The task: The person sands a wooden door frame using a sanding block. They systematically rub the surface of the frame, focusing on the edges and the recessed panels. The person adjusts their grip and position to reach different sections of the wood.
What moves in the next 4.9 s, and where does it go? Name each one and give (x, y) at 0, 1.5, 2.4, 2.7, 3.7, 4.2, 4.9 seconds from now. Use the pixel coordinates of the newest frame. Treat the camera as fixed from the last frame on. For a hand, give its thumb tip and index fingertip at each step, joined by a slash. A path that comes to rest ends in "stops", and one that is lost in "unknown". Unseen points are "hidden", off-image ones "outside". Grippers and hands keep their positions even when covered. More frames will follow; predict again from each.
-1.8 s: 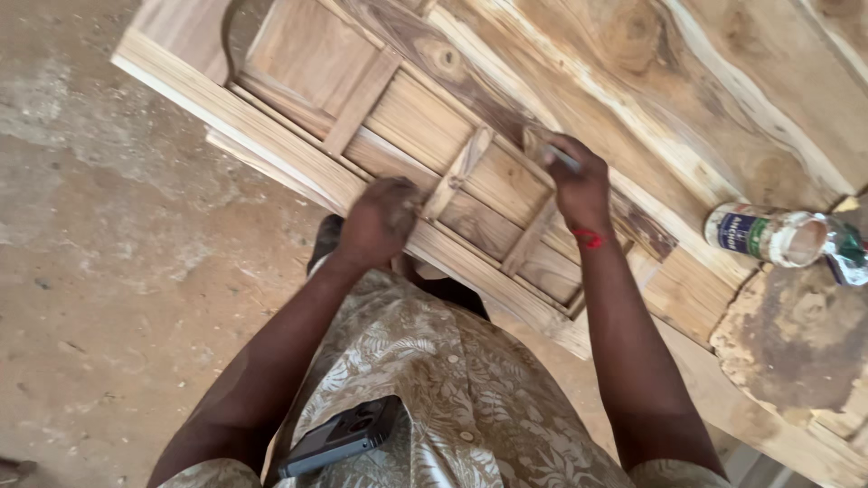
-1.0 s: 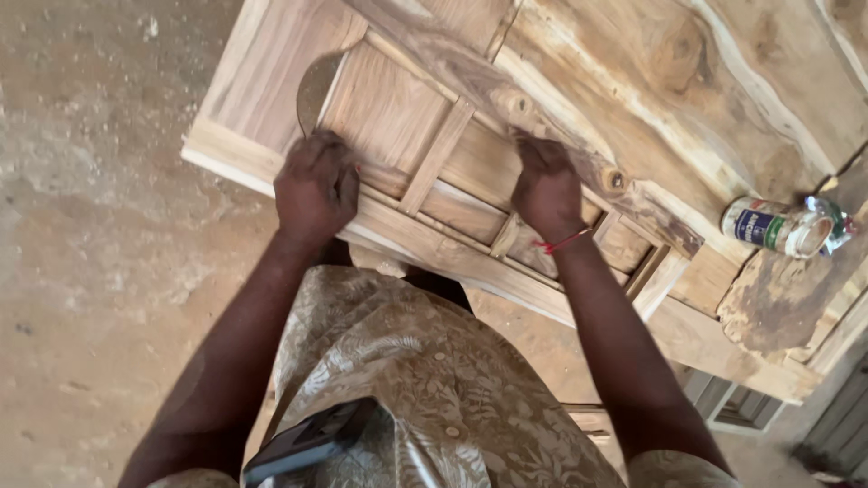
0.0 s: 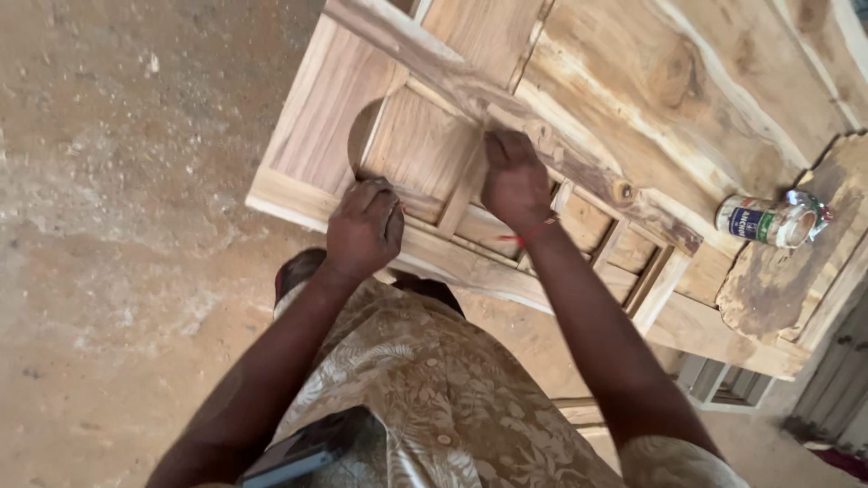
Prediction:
wooden door frame with arched cutout and crossbars: (496, 206) (486, 221) (510, 233) (522, 228) (541, 202) (540, 200) (521, 200)
small flat sanding block: (496, 127) (467, 83) (534, 130) (579, 161) (636, 168) (589, 128) (510, 78)
left hand: (401, 206)/(394, 195) (402, 218)/(396, 211) (413, 218)/(409, 214) (420, 210)/(413, 207) (424, 191)/(419, 186) (425, 195)/(421, 189) (423, 199)/(414, 192)
right hand: (498, 170)/(488, 137) (482, 119)/(469, 92) (578, 137)/(535, 138) (621, 174)/(579, 168) (631, 169)/(630, 149) (608, 141)/(588, 121) (527, 106)/(508, 77)

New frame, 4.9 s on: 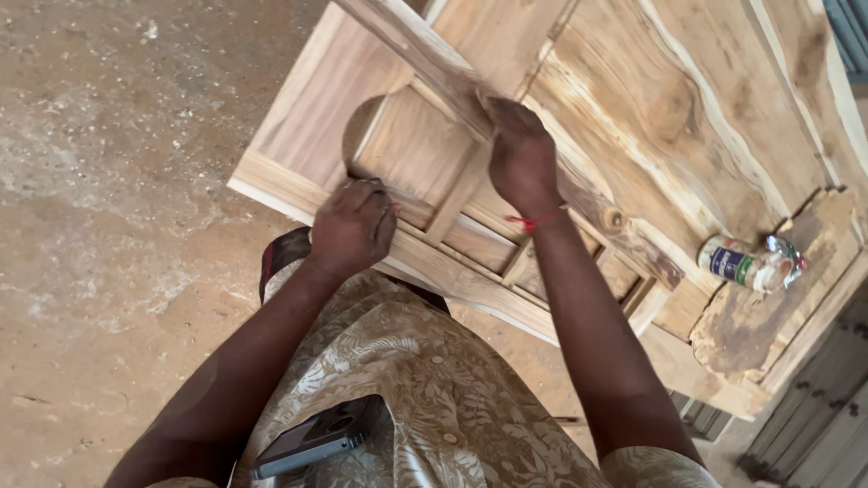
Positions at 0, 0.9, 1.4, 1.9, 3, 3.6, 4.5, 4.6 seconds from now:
wooden door frame with arched cutout and crossbars: (488, 221) (463, 224) (458, 219) (448, 209) (456, 238) (469, 234) (464, 233) (459, 233)
small flat sanding block: (490, 103) (427, 71) outside (350, 6) (454, 78) (477, 98) (372, 10) (373, 43)
right hand: (503, 132)/(488, 102) (439, 109)/(422, 71) (409, 30)/outside (371, 45)/(343, 9) (508, 89)/(455, 81) (507, 114)/(481, 88) (386, 40)/(366, 14) (383, 74)/(362, 47)

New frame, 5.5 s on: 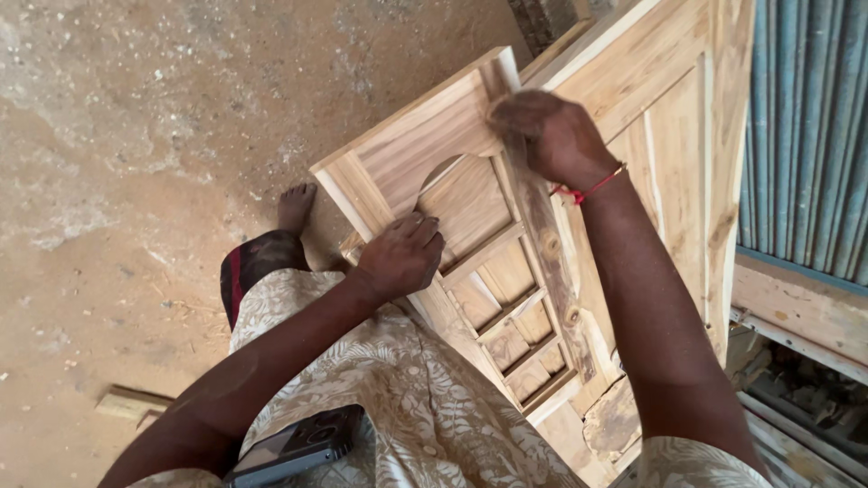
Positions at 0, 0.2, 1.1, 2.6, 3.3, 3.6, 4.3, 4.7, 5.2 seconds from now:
wooden door frame with arched cutout and crossbars: (494, 282) (493, 281) (512, 266) (505, 282) (522, 284) (518, 286) stops
small flat sanding block: (500, 113) (511, 142) (543, 333) (526, 248) (517, 246) (514, 237) (510, 242) stops
left hand: (437, 253)/(433, 242) (435, 248)/(432, 239) (432, 240)/(421, 232) (389, 154)/(346, 102) (404, 162)/(365, 109) (400, 163)/(363, 113) (399, 160)/(364, 108) (397, 158)/(363, 105) (398, 160)/(357, 106)
right hand: (512, 131)/(494, 121) (538, 162)/(509, 149) (546, 339)/(549, 323) (513, 270)/(527, 245) (519, 267)/(519, 240) (507, 261)/(515, 237) (497, 270)/(511, 243) stops

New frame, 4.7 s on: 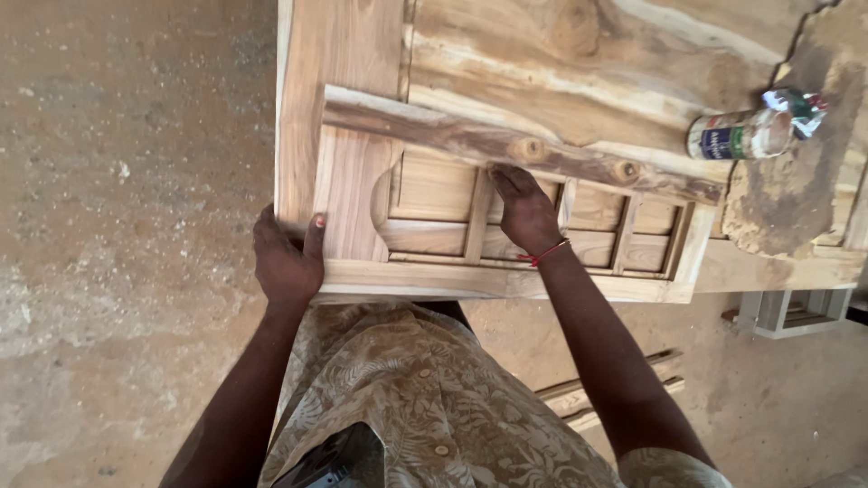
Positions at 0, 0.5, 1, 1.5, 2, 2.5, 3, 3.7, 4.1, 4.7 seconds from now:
small flat sanding block: (494, 174) (493, 178) (503, 192) (497, 179) (520, 202) (527, 182) (489, 178) (489, 193) (487, 179) (472, 171)
right hand: (513, 201)/(493, 174) (502, 204)/(491, 179) (519, 205)/(499, 183) (507, 202)/(493, 175) (525, 201)/(526, 187) (532, 183)/(532, 176) (503, 210)/(486, 183) (510, 209)/(489, 187) (496, 208)/(485, 177) (451, 202)/(452, 195)

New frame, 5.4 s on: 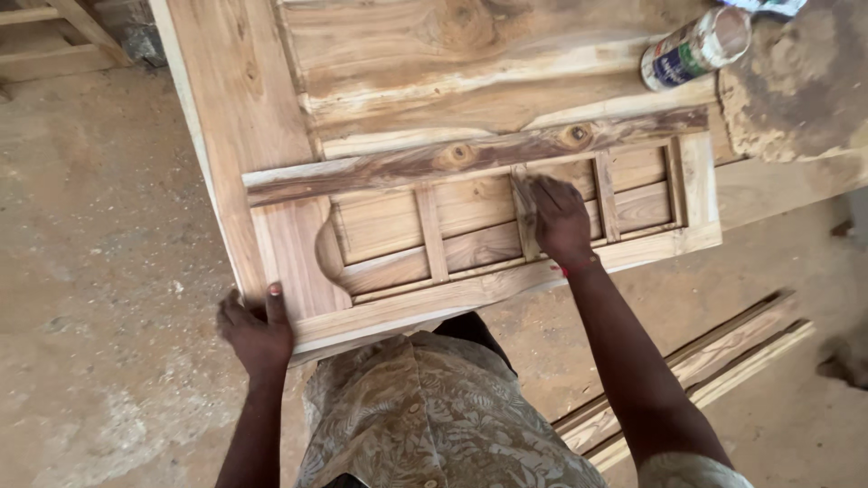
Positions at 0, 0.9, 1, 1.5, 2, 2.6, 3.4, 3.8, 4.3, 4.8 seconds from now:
small flat sanding block: (529, 192) (529, 178) (528, 171) (555, 170) (539, 170) (524, 178) (535, 176) (522, 179) (602, 199) (608, 166)
left hand: (278, 288)/(233, 291) (303, 280)/(259, 274) (303, 280)/(260, 275) (301, 279)/(257, 274) (298, 281)/(252, 276) (299, 279)/(256, 275) (298, 280)/(254, 276) (297, 280)/(253, 275) (297, 279)/(254, 278) (436, 273)/(415, 246)
right hand: (540, 208)/(529, 183) (546, 195)/(532, 167) (537, 200)/(526, 168) (566, 187)/(543, 168) (549, 197)/(537, 164) (535, 189)/(524, 165) (550, 189)/(530, 172) (533, 206)/(518, 173) (605, 206)/(596, 187) (620, 186)/(611, 159)

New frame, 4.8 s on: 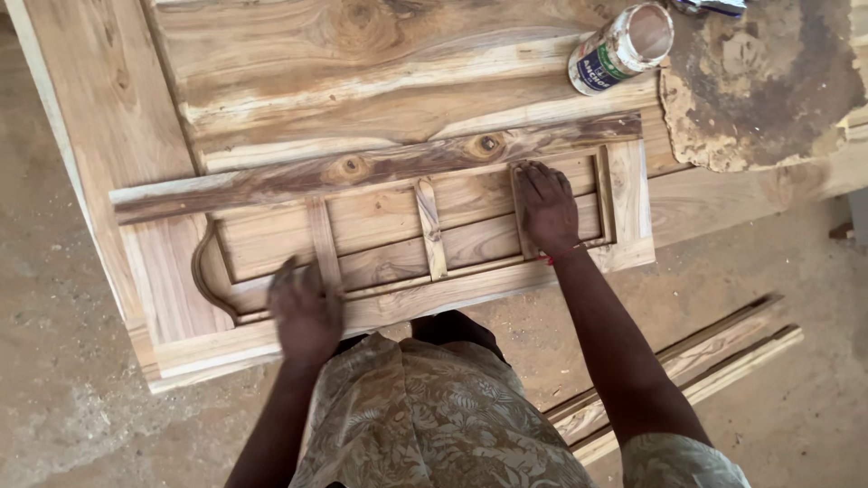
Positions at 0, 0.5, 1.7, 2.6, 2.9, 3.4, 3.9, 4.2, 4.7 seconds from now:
small flat sanding block: (521, 178) (532, 180) (539, 162) (531, 166) (531, 169) (548, 166) (542, 180) (558, 178) (550, 172)
left hand: (334, 290)/(312, 263) (367, 276)/(338, 252) (370, 279)/(340, 253) (369, 279)/(340, 255) (365, 279)/(338, 256) (368, 281)/(339, 256) (368, 281)/(340, 256) (361, 279)/(334, 254) (362, 277)/(335, 253)
right hand: (534, 199)/(523, 171) (558, 190)/(533, 173) (552, 173)/(538, 154) (539, 200)/(531, 164) (548, 195)/(528, 171) (565, 178)/(552, 157) (556, 192)/(537, 176) (560, 177)/(556, 170) (552, 173)/(549, 168)

